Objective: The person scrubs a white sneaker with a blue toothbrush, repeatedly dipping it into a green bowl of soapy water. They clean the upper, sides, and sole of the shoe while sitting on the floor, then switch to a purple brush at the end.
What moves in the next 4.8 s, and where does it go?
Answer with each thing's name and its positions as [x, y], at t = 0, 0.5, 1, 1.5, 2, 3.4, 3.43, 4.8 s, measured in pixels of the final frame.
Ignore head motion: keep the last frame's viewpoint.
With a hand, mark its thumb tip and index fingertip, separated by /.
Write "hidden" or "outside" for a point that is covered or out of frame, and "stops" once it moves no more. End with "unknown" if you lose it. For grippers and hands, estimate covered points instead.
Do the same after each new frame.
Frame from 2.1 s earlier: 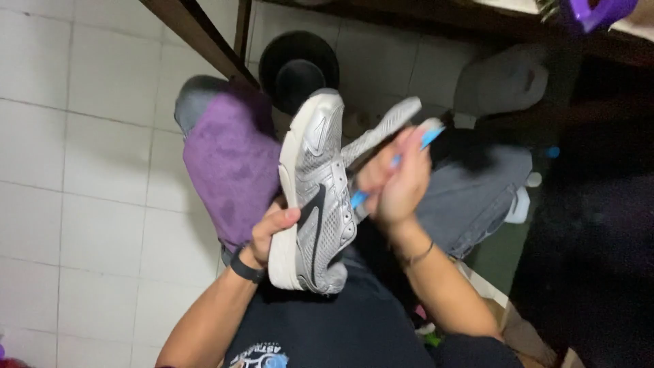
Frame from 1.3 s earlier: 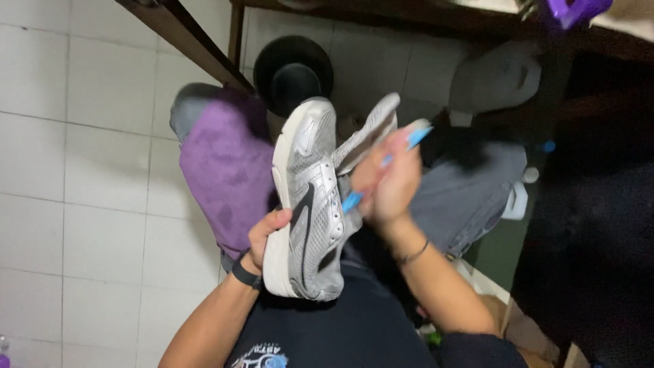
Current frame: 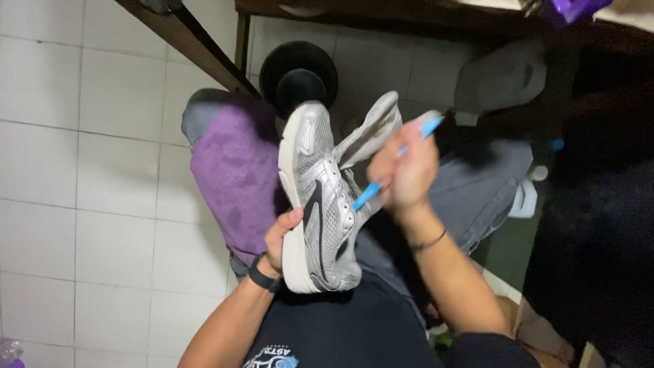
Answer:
white and silver sneaker: [320, 199] [323, 192] [322, 195] [288, 186] [289, 191] [262, 192] [257, 191] [242, 184]
blue toothbrush: [392, 166] [377, 178] [399, 169] [474, 180] [412, 202] [440, 139] [445, 138] outside
left hand: [298, 216]/[321, 203] [306, 218]/[318, 194] [308, 213]/[321, 186] [265, 205]/[296, 191] [267, 213]/[297, 199] [245, 214]/[269, 188] [238, 212]/[264, 186] [256, 171]/[264, 167]
right hand: [414, 124]/[402, 146] [391, 145]/[381, 169] [422, 136]/[409, 156] [559, 164]/[511, 180] [469, 175]/[442, 189] [504, 126]/[461, 142] [500, 126]/[460, 142] unknown

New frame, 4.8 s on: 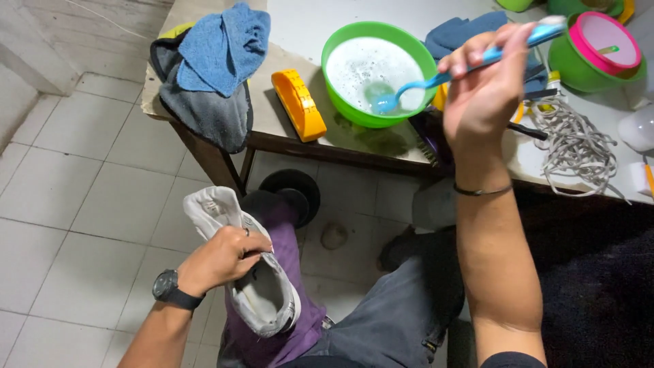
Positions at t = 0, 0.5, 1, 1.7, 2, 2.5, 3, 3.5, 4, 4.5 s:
white and silver sneaker: [248, 266] [254, 266] [254, 255] [262, 253] [265, 253] [269, 254] [270, 253] [269, 254] [263, 257] [260, 255]
blue toothbrush: [467, 64] [488, 70] [415, 164] [323, 250] [322, 246] [336, 210] [337, 215] [316, 236] [324, 231] [312, 251]
left hand: [261, 256]/[268, 252] [262, 258]/[278, 243] [272, 245]/[279, 243] [284, 248]/[281, 249] [285, 249]/[279, 252] [290, 252]/[283, 252] [289, 252]/[282, 254] [285, 252]/[283, 254] [281, 250]/[284, 253] [276, 248]/[281, 250]
right hand: [531, 32]/[492, 44] [573, 41]/[532, 61] [466, 147]/[444, 156] [339, 200]/[338, 222] [339, 196]/[336, 220] [355, 171]/[350, 193] [351, 182]/[349, 205] [329, 196]/[324, 221] [349, 190]/[343, 206] [333, 201]/[329, 217]

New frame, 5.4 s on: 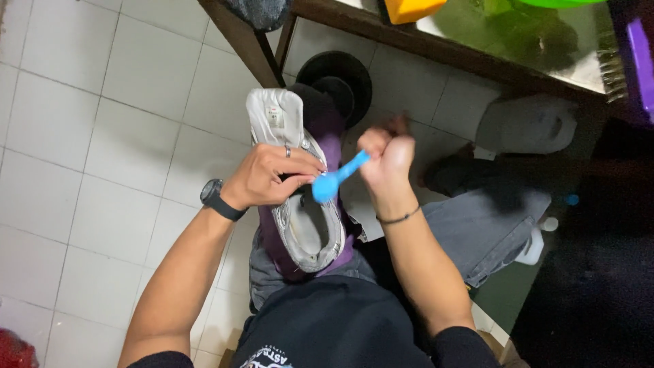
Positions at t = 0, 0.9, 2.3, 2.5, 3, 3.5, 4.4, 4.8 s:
blue toothbrush: [365, 156] [374, 154] [408, 152] [390, 172] [378, 174] [375, 168] [388, 184] [405, 183]
left hand: [316, 174]/[321, 182] [316, 176]/[319, 180] [326, 179]/[318, 181] [327, 180]/[319, 182] [328, 180]/[317, 182] [330, 181]/[321, 183] [328, 185]/[316, 188] [335, 221]/[335, 205]
right hand: [392, 117]/[393, 135] [422, 108]/[407, 130] [463, 106]/[445, 133] [437, 120]/[419, 151] [426, 120]/[404, 152] [412, 122]/[402, 151] [434, 130]/[416, 160] [458, 139]/[433, 161]

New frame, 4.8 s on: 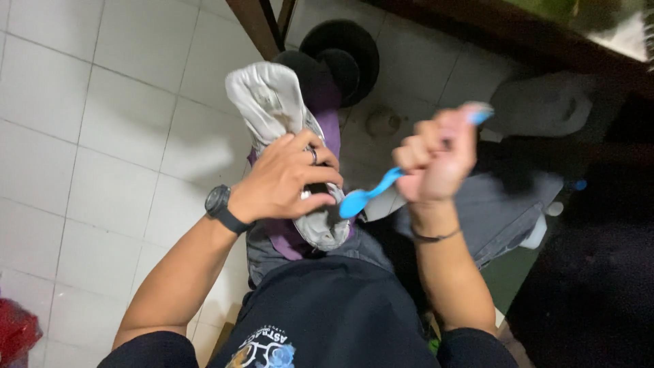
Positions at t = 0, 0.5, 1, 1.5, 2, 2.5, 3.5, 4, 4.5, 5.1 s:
white and silver sneaker: [298, 164] [299, 164] [298, 163] [295, 162] [294, 163] [293, 166] [287, 163] [280, 165] stops
blue toothbrush: [414, 163] [378, 164] [400, 162] [390, 171] [400, 168] [388, 170] [381, 168] [419, 168] [389, 167] [373, 189]
left hand: [338, 201]/[339, 185] [322, 184]/[317, 188] [330, 180]/[315, 188] [325, 181]/[312, 187] [326, 180]/[312, 183] [325, 181]/[312, 185] [320, 183]/[306, 185] [315, 186]/[316, 181] [314, 187]/[318, 186] [321, 190]/[322, 189]
right hand: [474, 115]/[445, 139] [424, 111]/[410, 136] [452, 124]/[433, 139] [440, 136]/[424, 155] [457, 136]/[434, 156] [438, 137]/[423, 157] [426, 132]/[415, 150] [477, 131]/[458, 152] [429, 126]/[423, 147] [413, 133]/[397, 164]

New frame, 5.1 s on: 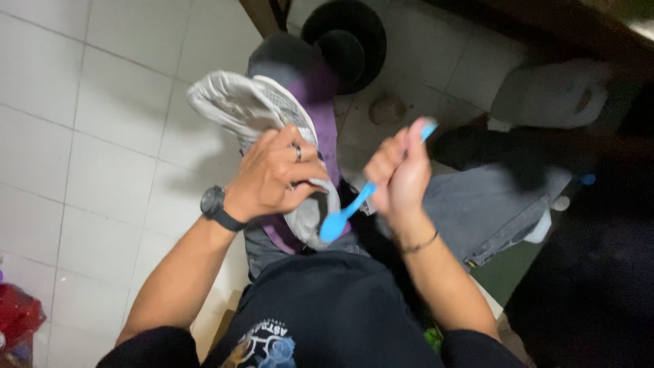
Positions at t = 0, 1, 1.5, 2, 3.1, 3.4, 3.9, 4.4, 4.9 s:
blue toothbrush: [376, 181] hidden hidden [562, 150] [372, 179] [374, 178] [365, 186] [364, 187] [372, 178]
left hand: [323, 181]/[324, 181] [323, 196]/[319, 181] [320, 199]/[317, 182] [334, 191]/[322, 176] [329, 193]/[317, 178] stops

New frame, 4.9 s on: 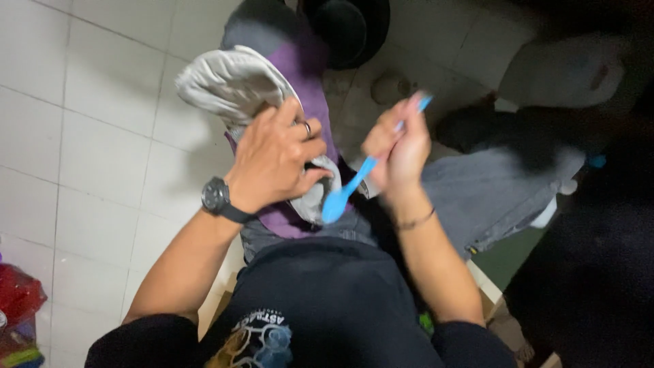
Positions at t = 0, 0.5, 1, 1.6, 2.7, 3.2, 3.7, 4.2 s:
blue toothbrush: [374, 159] [384, 153] [393, 147] [434, 131] [395, 174] [454, 149] [399, 157] [420, 134]
right hand: [411, 102]/[400, 128] [422, 101]/[407, 124] [424, 98]/[412, 118] [484, 96]/[461, 115] [464, 131]/[436, 151] [521, 135]/[478, 152] [465, 111]/[434, 143] [477, 95]/[450, 126]

